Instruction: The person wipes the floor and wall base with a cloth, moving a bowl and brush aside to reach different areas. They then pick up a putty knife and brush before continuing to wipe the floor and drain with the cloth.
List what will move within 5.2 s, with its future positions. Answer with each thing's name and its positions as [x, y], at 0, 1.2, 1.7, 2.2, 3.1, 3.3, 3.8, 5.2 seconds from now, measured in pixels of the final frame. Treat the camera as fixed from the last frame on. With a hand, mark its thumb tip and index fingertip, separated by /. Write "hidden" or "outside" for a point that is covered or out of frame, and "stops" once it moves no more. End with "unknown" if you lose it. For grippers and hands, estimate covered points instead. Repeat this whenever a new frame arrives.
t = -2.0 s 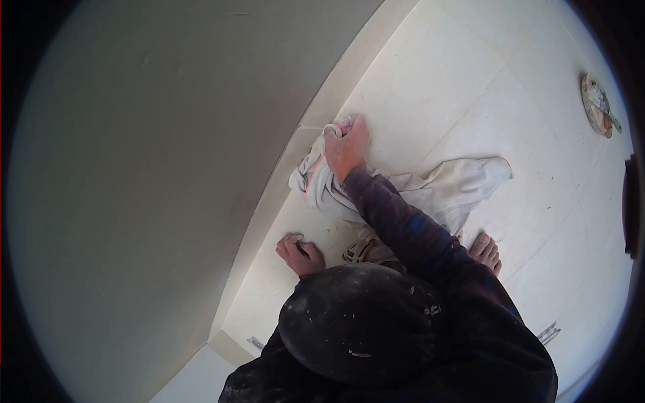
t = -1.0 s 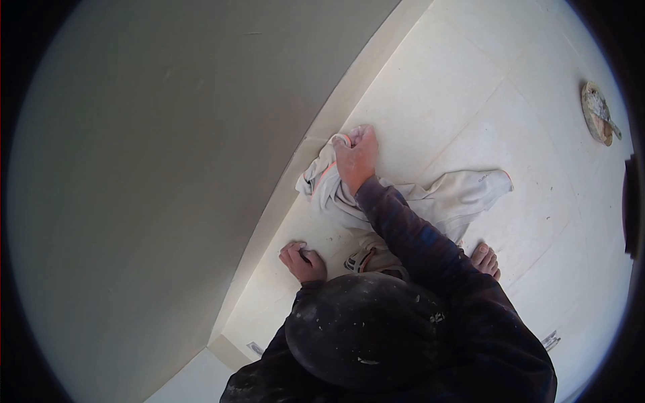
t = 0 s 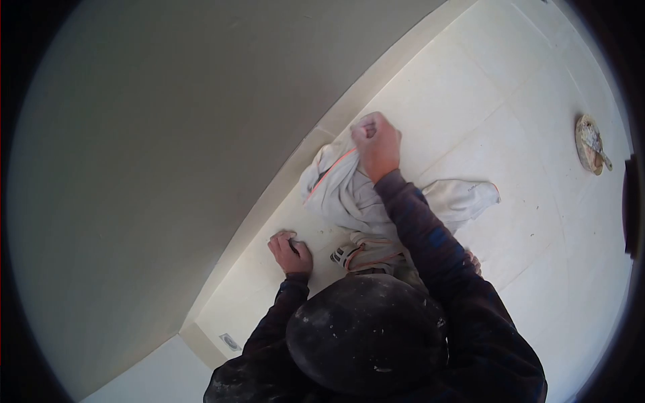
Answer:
light grey cloth with orange trim: [368, 207] [367, 195] [360, 205] [360, 201] [358, 206] [360, 206] [357, 211] [403, 209]
left hand: [295, 242]/[291, 233] [295, 240]/[292, 232] [296, 242]/[292, 232] [296, 239]/[292, 231] [296, 241]/[292, 232] [296, 241]/[292, 232] [296, 242]/[293, 232] [383, 145]/[367, 113]
right hand: [351, 127]/[356, 126] [366, 118]/[369, 105] [346, 132]/[350, 134] [350, 127]/[354, 131] [355, 131]/[354, 120] [352, 134]/[353, 121] [353, 140]/[355, 123] [493, 230]/[495, 219]

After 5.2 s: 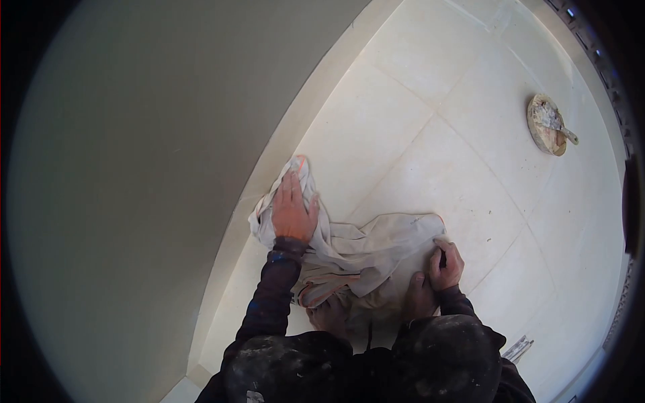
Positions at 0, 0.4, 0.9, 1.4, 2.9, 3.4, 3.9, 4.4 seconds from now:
light grey cloth with orange trim: [343, 250] [364, 255] [373, 185] [370, 173] [365, 176] [362, 176] [366, 182] [366, 183]
left hand: [316, 195]/[295, 170] [329, 240]/[322, 226] [374, 91]/[376, 77] [372, 90]/[371, 70] [357, 95]/[348, 75] [354, 85]/[356, 67] [354, 89]/[355, 72] [353, 94]/[351, 78]
right hand: [440, 248]/[439, 239] [439, 250]/[439, 240] [412, 182]/[426, 153] [405, 157]/[413, 130] [403, 159]/[409, 133] stops

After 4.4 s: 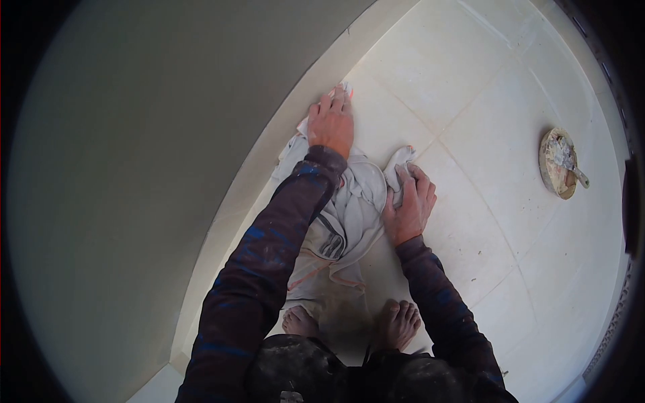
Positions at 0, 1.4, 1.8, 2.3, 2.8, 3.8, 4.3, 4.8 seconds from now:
light grey cloth with orange trim: [348, 212] [345, 216] [345, 237] [336, 288] [416, 315] [454, 322] [435, 242] [410, 264]
left hand: [345, 109]/[345, 90] [343, 111]/[346, 86] [346, 148]/[342, 115] [288, 221]/[276, 198] [396, 332]/[419, 320] [423, 349]/[453, 340] [387, 288]/[392, 277] [346, 309]/[343, 293]
right hand: [391, 191]/[400, 166] [388, 195]/[395, 170] [389, 198]/[396, 172] [388, 249]/[386, 235] [499, 316]/[513, 310] [513, 324]/[518, 327] [468, 182]/[484, 158] [494, 235]/[509, 220]

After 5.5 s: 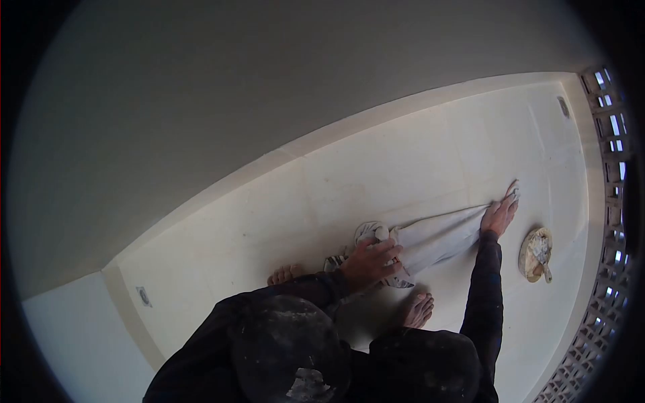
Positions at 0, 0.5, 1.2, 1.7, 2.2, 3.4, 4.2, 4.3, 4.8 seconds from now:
light grey cloth with orange trim: [418, 247] [333, 249] [356, 373] [238, 247] [340, 342] [343, 369] [306, 333] [318, 361] outside
worn paint brush: outside outside outside outside outside outside outside outside [418, 396]
wide putty scraper with wooden grip: hidden hidden hidden hidden hidden [388, 387] [428, 374] [430, 373] [424, 373]
left hand: [385, 267]/[397, 261] [316, 270]/[308, 254] [327, 382]/[325, 374] [305, 388]/[299, 383] [308, 394]/[305, 390] [399, 383]/[393, 390] [433, 377]/[432, 386] [433, 377]/[432, 388] [418, 388]/[422, 397]
right hand: [496, 200]/[513, 192] [343, 189]/[332, 168] [361, 354]/[340, 364] [241, 242]/[229, 227] [375, 358]/[361, 364] [364, 369]/[354, 377] [300, 338]/[286, 330] [312, 367]/[300, 358] outside

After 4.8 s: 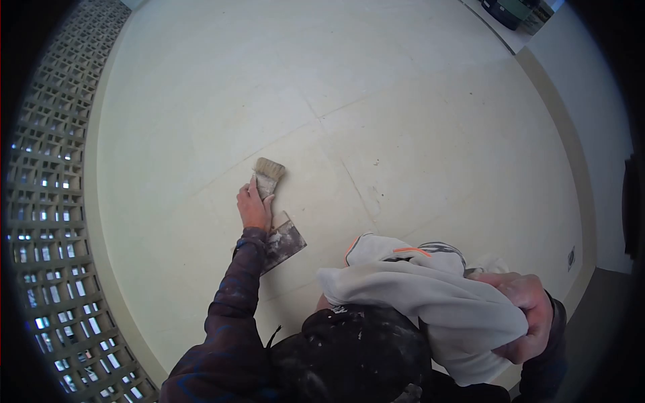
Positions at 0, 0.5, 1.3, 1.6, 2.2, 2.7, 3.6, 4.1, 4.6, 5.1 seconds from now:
light grey cloth with orange trim: [423, 297] [330, 240] [376, 225] [331, 116] [362, 212] [302, 156] [383, 131] [431, 245] [172, 64] [112, 33]
worn paint brush: [266, 184] [214, 199] stops
wide putty scraper with wooden grip: [282, 242] [273, 240] [223, 241] stops
left hand: [272, 194]/[253, 175] [260, 242]/[254, 224] [306, 240]/[307, 225] [318, 236]/[320, 219] [349, 254]/[349, 239] [291, 139]/[274, 125] [375, 112]/[368, 88] [438, 246]/[459, 223] [203, 31]/[214, 14] [139, 5]/outside
right hand: [491, 341]/[466, 322] [319, 286]/[307, 263] [379, 267]/[369, 254] [326, 141]/[317, 128] [374, 287]/[363, 264] [301, 196]/[297, 172] [373, 178]/[378, 153] [359, 271]/[385, 264] [145, 99]/[154, 80] [102, 41]/[113, 28]

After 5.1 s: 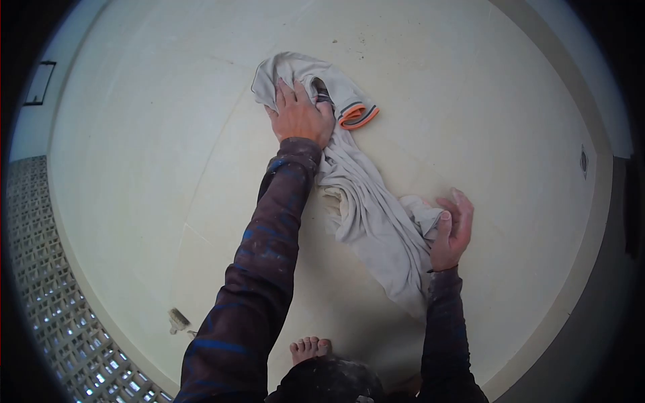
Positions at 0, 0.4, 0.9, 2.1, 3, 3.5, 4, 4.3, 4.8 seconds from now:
light grey cloth with orange trim: [348, 176] [242, 232] [177, 291] [88, 110] [48, 149] [63, 138] [69, 146] [69, 153] [24, 160]
left hand: [335, 107]/[309, 81] [207, 150]/[191, 119] [144, 240]/[122, 210] [99, 78]/[107, 60] [50, 142]/[50, 132] [57, 145]/[59, 135] [58, 156]/[62, 138] [59, 160]/[61, 144] [31, 145]/[33, 146]
right hand: [442, 213]/[450, 190] [419, 268]/[426, 251] [305, 370]/[306, 362] [68, 192]/[69, 182] [41, 147]/[45, 143] [75, 104]/[79, 93] [84, 124]/[87, 116] [79, 146]/[80, 143] unknown

